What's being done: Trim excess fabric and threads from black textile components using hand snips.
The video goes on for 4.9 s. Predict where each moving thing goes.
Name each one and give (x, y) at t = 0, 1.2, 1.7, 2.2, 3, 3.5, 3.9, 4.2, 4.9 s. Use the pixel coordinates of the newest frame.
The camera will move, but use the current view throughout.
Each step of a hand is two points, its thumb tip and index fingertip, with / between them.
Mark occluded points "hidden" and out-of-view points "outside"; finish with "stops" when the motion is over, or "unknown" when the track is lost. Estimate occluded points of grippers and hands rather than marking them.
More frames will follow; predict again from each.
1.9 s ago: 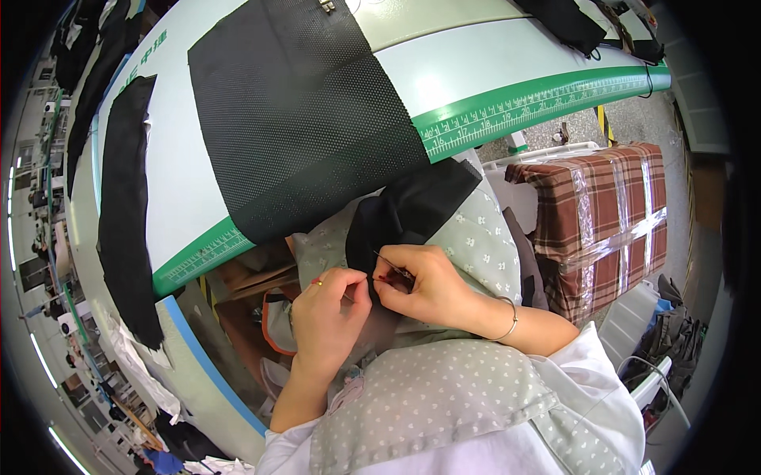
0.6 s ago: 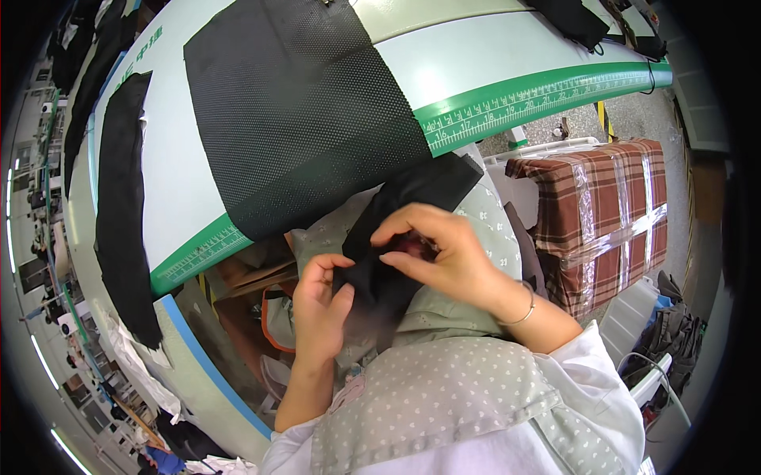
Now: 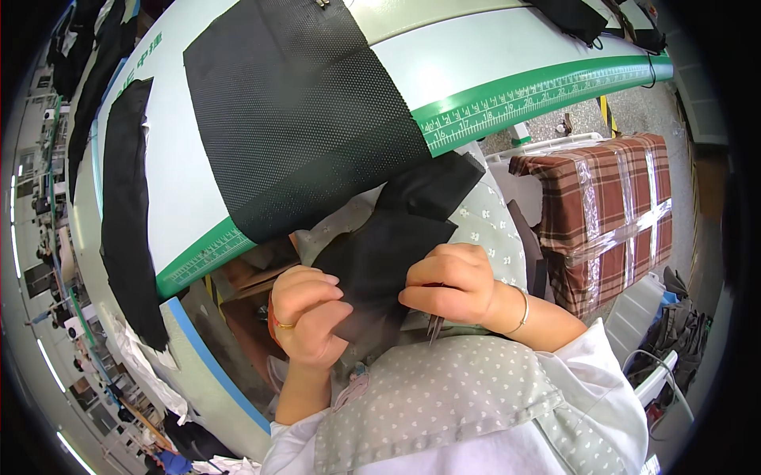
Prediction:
long black fabric piece: (386, 249) (382, 252) (385, 247) (375, 264) (369, 245) (370, 242) (369, 242) (371, 235) (369, 234)
red-handled thread snips: (436, 318) (458, 322) (446, 335) (429, 241) (425, 248) (426, 239) (424, 241) (415, 268) (412, 273)
left hand: (356, 293)/(340, 306) (354, 307)/(348, 318) (366, 316)/(364, 318) (356, 273)/(354, 269) (358, 271)/(355, 267) (358, 268)/(355, 268) (363, 268)/(357, 266) (364, 265)/(359, 264) (359, 262)/(353, 262)
right hand: (411, 291)/(405, 289) (404, 298)/(408, 300) (400, 294)/(413, 306) (388, 259)/(381, 248) (395, 260)/(392, 244) (396, 246)/(396, 234) (403, 247)/(395, 230) (393, 260)/(387, 247) (382, 258)/(381, 247)

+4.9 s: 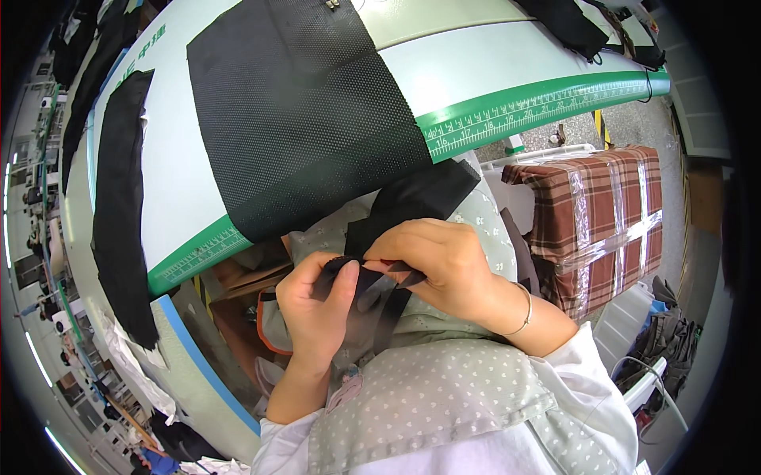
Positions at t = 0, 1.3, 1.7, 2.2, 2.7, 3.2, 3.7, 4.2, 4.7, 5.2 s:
long black fabric piece: (366, 237) (378, 237) (352, 264) (343, 279) (373, 250) (365, 256) (359, 247) (351, 238) (348, 237) (359, 242)
red-handled thread snips: (408, 277) (404, 317) (401, 289) (396, 251) (452, 302) (443, 306) (420, 317) (403, 285) (401, 284) (431, 276)
left hand: (355, 265)/(349, 266) (359, 267)/(359, 265) (267, 287)/(268, 280) (314, 286)/(303, 281) (351, 286)/(345, 285) (351, 296)/(346, 305) (337, 286)/(343, 288) (339, 282)/(350, 280) (326, 284)/(342, 277) (320, 284)/(336, 274)
right hand: (379, 262)/(378, 251) (393, 290)/(382, 281) (437, 261)/(433, 252) (370, 278)/(360, 239) (427, 268)/(418, 265) (397, 291)/(407, 279) (388, 309)/(391, 303) (368, 292)/(375, 283) (363, 296)/(369, 280) (383, 305)/(389, 279)

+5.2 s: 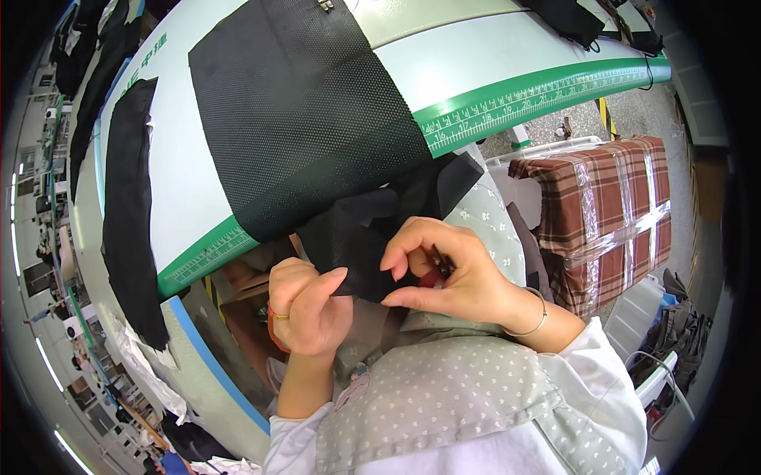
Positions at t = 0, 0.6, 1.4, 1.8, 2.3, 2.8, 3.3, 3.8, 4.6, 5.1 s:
long black fabric piece: (363, 237) (355, 224) (347, 224) (366, 227) (364, 225) (373, 225) (382, 219) (401, 238) (401, 232) (396, 232)
red-handled thread snips: (435, 271) (402, 288) (386, 282) (432, 306) (430, 298) (437, 276) (443, 257) (464, 200) (438, 253) (441, 249)
left hand: (325, 281)/(339, 270) (340, 261)/(321, 266) (328, 262)/(305, 278) (350, 263)/(348, 266) (356, 256)/(356, 256) (355, 244)/(357, 244) (363, 241)/(367, 244) (377, 242)/(377, 236) (389, 252)/(387, 240) (385, 257)/(387, 247)
right hand: (387, 301)/(392, 274) (359, 300)/(369, 263) (362, 276)/(357, 261) (398, 274)/(389, 269) (393, 271)/(384, 262) (399, 264)/(421, 260) (404, 251)/(409, 237) (429, 207)/(434, 201) (411, 248)/(408, 245) (405, 255)/(412, 249)

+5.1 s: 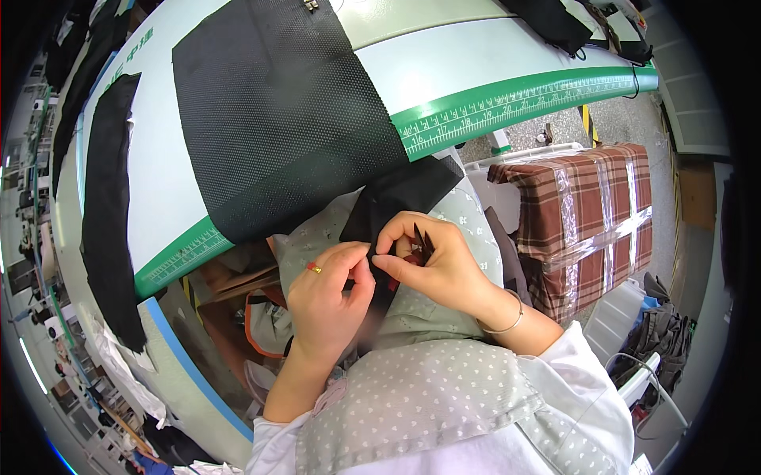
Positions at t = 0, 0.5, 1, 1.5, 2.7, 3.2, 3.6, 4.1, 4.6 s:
long black fabric piece: (371, 235) (371, 237) (375, 237) (374, 252) (363, 236) (372, 241) (381, 247) (368, 249) (363, 254)
red-handled thread snips: (416, 253) (410, 251) (407, 263) (414, 245) (409, 297) (404, 302) (456, 255) (472, 269) (523, 198)
left hand: (361, 261)/(362, 250) (357, 265)/(356, 254) (362, 261)/(360, 243) (362, 261)/(363, 239) (350, 272)/(351, 265) (346, 274)/(352, 256) (351, 295)/(361, 279) (316, 312)/(327, 294) (305, 319)/(293, 315)
right hand: (381, 258)/(387, 253) (381, 258)/(389, 253) (386, 259)/(393, 249) (393, 240)/(383, 207) (387, 281)/(384, 279) (376, 290)/(395, 285) (411, 269)/(461, 268) (427, 265)/(469, 266) (521, 203)/(515, 196)

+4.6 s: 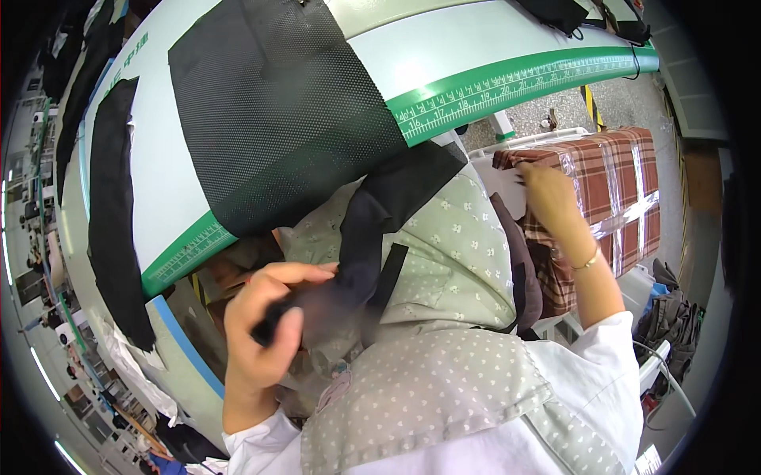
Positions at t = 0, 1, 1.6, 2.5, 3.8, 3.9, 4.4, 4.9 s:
long black fabric piece: (360, 243) (370, 258) (367, 265) (342, 236) (363, 273) (362, 273) (351, 271) (345, 270)
red-handled thread snips: (524, 180) (430, 230) (410, 262) (499, 213) (456, 296) (449, 296) (410, 319) (406, 318)
left hand: (305, 312)/(292, 308) (336, 252)/(310, 270) (350, 273)/(327, 296) (270, 295)/(271, 294) (341, 317)/(337, 305) (343, 320)/(341, 308) (347, 322)/(340, 305) (345, 316)/(336, 301)
right hand: (523, 186)/(516, 179) (394, 237)/(397, 227) (378, 254)/(371, 248) (494, 216)/(491, 207) (416, 268)/(412, 266) (412, 271)/(406, 270) (381, 295)/(371, 288) (378, 287)/(364, 287)

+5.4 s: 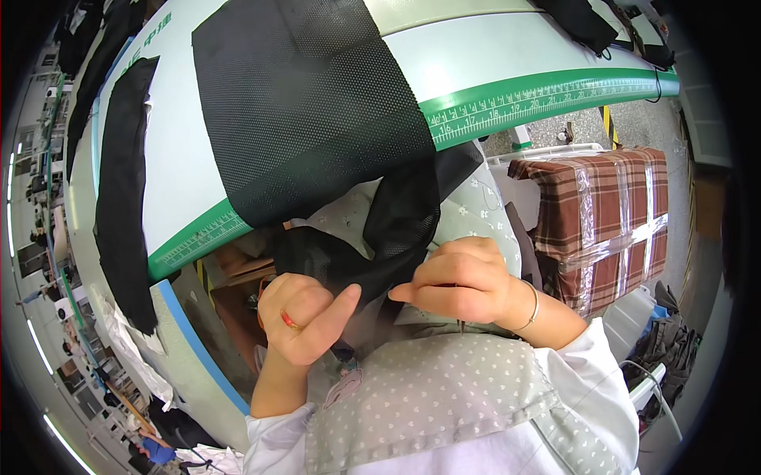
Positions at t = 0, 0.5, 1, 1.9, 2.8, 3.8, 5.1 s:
long black fabric piece: (375, 267) (370, 267) (366, 267) (354, 268) (348, 273) (354, 256) (362, 248)
red-handled thread snips: (460, 319) (433, 319) (451, 305) (423, 316) (398, 319) (407, 285) (434, 326)
left hand: (348, 311)/(354, 287) (350, 309)/(361, 287) (346, 306)/(355, 295) (349, 316)/(360, 317) (341, 307)/(349, 320) (321, 292)/(306, 301) (333, 273)/(326, 286)
right hand: (403, 292)/(414, 294) (398, 291)/(384, 284) (403, 287)/(399, 281) (386, 287)/(372, 276) (385, 299)/(367, 287) (386, 280)/(379, 260) (391, 298)/(389, 299)

